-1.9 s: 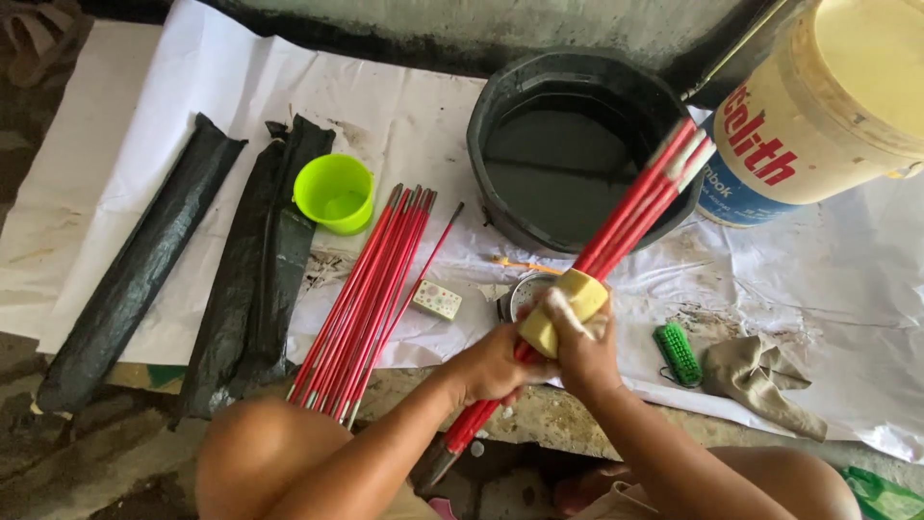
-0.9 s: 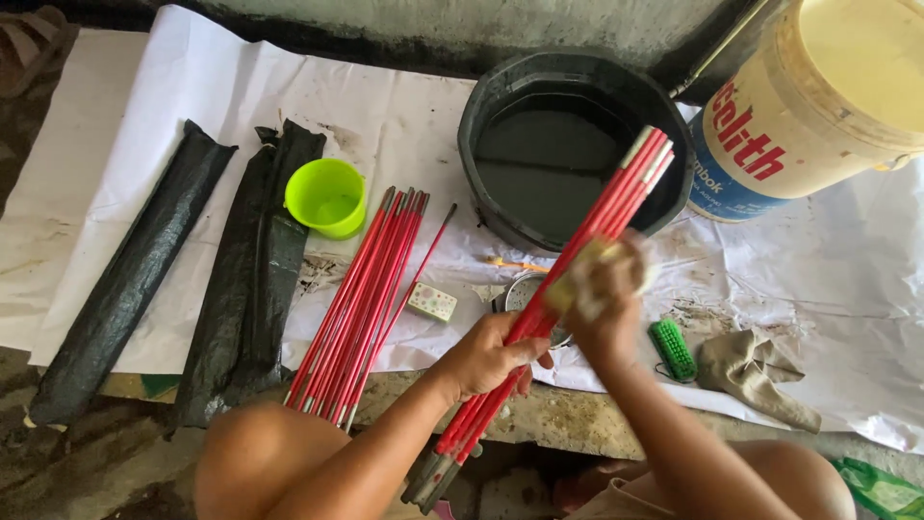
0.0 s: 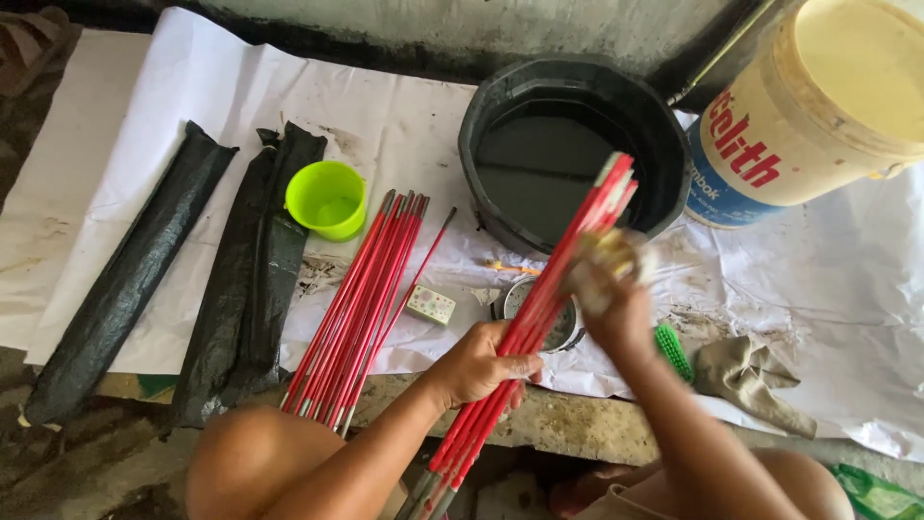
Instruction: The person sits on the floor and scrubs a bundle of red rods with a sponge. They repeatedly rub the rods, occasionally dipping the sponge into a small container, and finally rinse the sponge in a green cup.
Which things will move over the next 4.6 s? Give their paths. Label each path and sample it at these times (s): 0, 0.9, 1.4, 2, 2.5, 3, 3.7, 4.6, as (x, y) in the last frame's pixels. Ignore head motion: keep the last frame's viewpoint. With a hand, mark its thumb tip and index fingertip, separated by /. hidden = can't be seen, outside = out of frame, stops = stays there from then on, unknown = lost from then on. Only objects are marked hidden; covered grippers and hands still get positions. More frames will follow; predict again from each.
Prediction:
bundle of red rods: (523, 335) (557, 361) (548, 356) (531, 333) (522, 349) (528, 367) (518, 373) (520, 368)
yellow sponge: (606, 260) (689, 235) (665, 237) (579, 274) (560, 286) (639, 246) (595, 269) (630, 238)
left hand: (541, 361)/(536, 355) (559, 402)/(545, 409) (560, 388)/(546, 403) (550, 352)/(545, 361) (534, 318)/(543, 344) (558, 367)/(554, 367) (551, 366)/(549, 358) (556, 386)/(553, 362)
right hand: (583, 270)/(595, 248) (665, 219)/(677, 222) (667, 227)/(666, 228) (565, 271)/(577, 269) (546, 283)/(586, 256) (598, 256)/(617, 231) (579, 267)/(586, 256) (623, 226)/(661, 228)

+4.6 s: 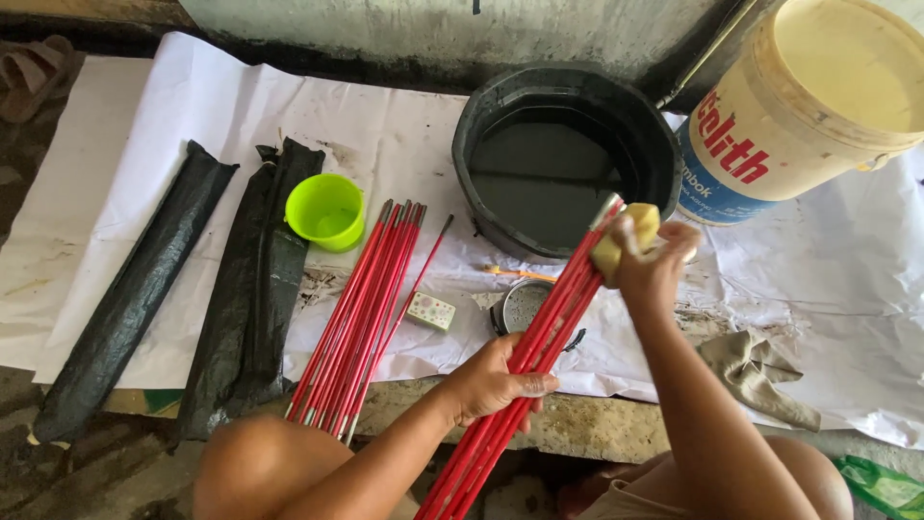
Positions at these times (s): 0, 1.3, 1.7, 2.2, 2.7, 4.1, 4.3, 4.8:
yellow sponge: (624, 238) (568, 246) (559, 278) (646, 222) (586, 255) (624, 238) (647, 225) (637, 226)
left hand: (555, 385)/(552, 361) (542, 383)/(538, 349) (550, 389)/(539, 338) (535, 336)/(554, 377) (545, 366)/(548, 359) (542, 364)/(547, 363) stops
right hand: (616, 226)/(653, 227) (565, 270)/(573, 226) (540, 294)/(537, 278) (622, 230)/(654, 206) (574, 261)/(592, 243) (615, 239)/(645, 227) (648, 214)/(664, 218) (633, 221)/(651, 222)

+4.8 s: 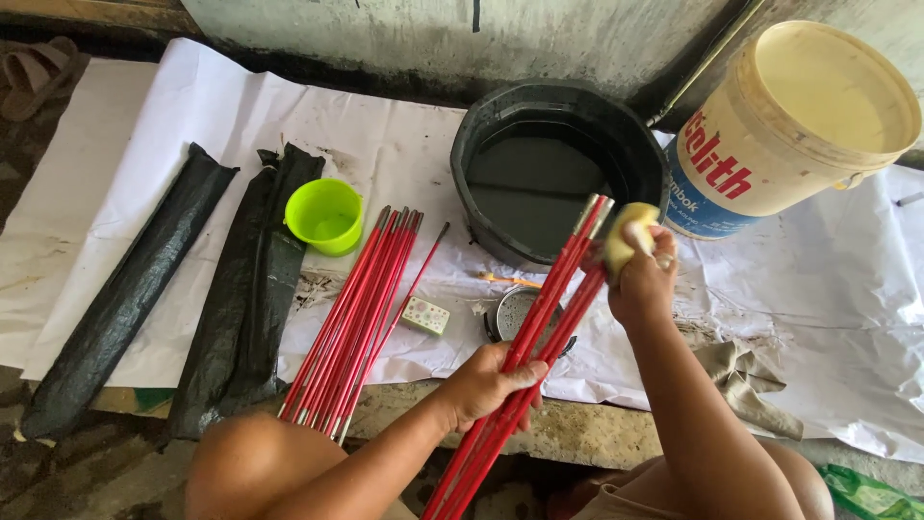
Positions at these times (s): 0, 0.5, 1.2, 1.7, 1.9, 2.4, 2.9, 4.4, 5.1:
bundle of red rods: (520, 368) (522, 365) (517, 368) (505, 371) (506, 342) (405, 247) (395, 248) (512, 295) (536, 321)
yellow sponge: (628, 235) (631, 238) (569, 270) (546, 282) (543, 278) (503, 367) (501, 356) (567, 307) (572, 301)
left hand: (543, 366)/(542, 373) (549, 381)/(543, 374) (544, 370)/(539, 363) (534, 370)/(534, 345) (525, 326)/(527, 304) (407, 218)/(413, 223) (409, 235)/(435, 266) (476, 320)/(477, 276) (545, 336)/(539, 332)
right hand: (624, 231)/(642, 232) (623, 238)/(650, 230) (580, 250)/(592, 247) (542, 270)/(569, 255) (528, 272)/(546, 243) (486, 370)/(477, 321) (488, 340)/(486, 347) (565, 333)/(573, 288) (550, 291)/(564, 277)

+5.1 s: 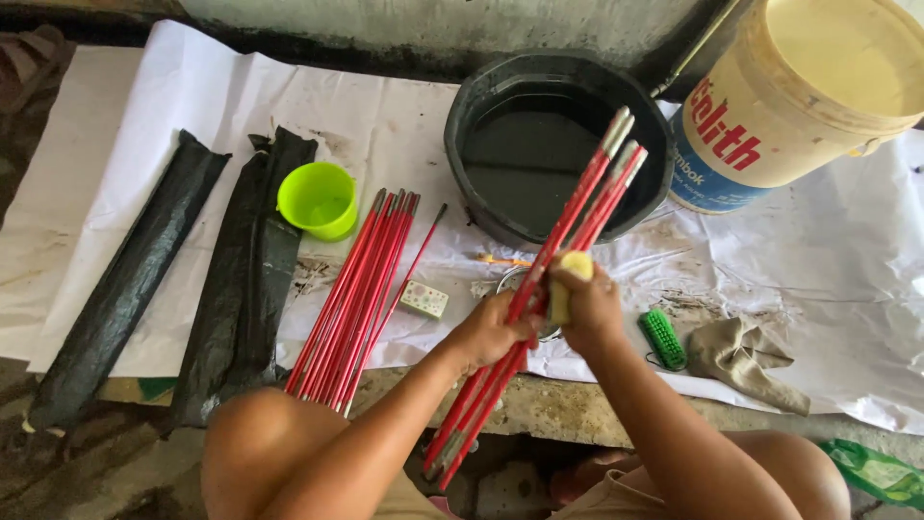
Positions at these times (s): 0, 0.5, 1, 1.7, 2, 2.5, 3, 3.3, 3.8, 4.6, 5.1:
bundle of red rods: (534, 303) (539, 302) (546, 319) (595, 277) (580, 262) (508, 216) (401, 211) (325, 212) (305, 202) (413, 252) (441, 246)
yellow sponge: (569, 283) (584, 263) (641, 254) (615, 250) (556, 291) (629, 309) (611, 332) stops
green plastic cup: (319, 201) (319, 201) (319, 201) (319, 201) (319, 201) (319, 201) (319, 201) (319, 201) (335, 213) (546, 195) (501, 189)
left hand: (544, 318)/(538, 314) (549, 336)/(542, 324) (557, 366)/(553, 340) (554, 359)/(543, 355) (551, 346)/(546, 335) (511, 295)/(496, 302) (427, 276)/(419, 287) (363, 263)/(359, 272) (344, 249)/(340, 263) (433, 287)/(429, 290) (472, 280)/(462, 276)
right hand: (549, 272)/(564, 258) (607, 233)/(615, 239) (660, 221)/(648, 225) (612, 216)/(612, 229) (551, 274)/(569, 263) (634, 282)/(673, 281) (510, 278)/(521, 262) (376, 237)/(392, 235) (354, 206)/(368, 195) (571, 200)/(573, 166) (542, 198)/(538, 143)

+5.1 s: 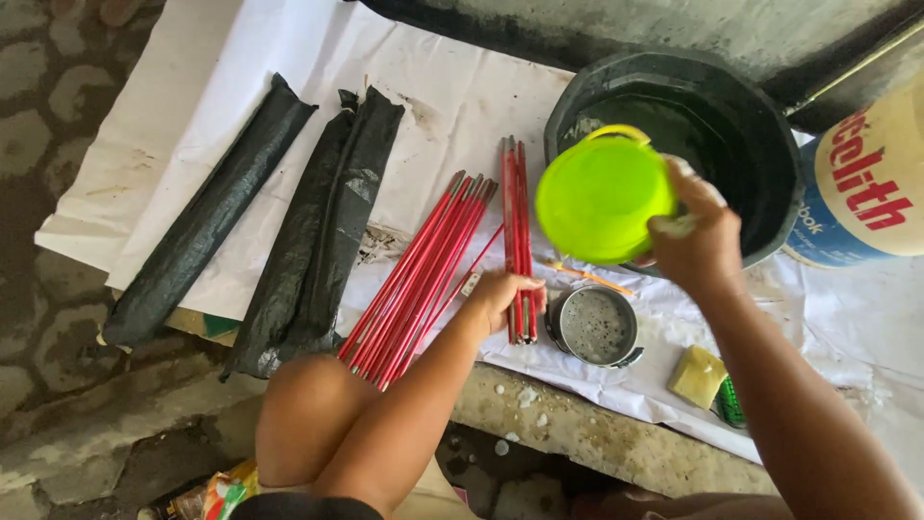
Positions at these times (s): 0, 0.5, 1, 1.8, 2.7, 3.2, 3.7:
bundle of red rods: (518, 243) (514, 250) (516, 245) (508, 287) (481, 285) (493, 298) (489, 335)
green plastic cup: (603, 199) (572, 260) (574, 254) (553, 193) (671, 216) (618, 133) (584, 128)
left hand: (545, 286)/(533, 278) (537, 329)/(523, 310) (541, 313)/(524, 305) (517, 295)/(509, 306) (492, 311)/(485, 306) (506, 318)/(500, 308) (496, 370)/(491, 339)
right hand: (656, 221)/(667, 160) (621, 288)/(598, 245) (626, 285)/(603, 241) (596, 233)/(572, 198) (672, 237)/(669, 196) (654, 162)/(686, 116) (616, 170)/(611, 116)

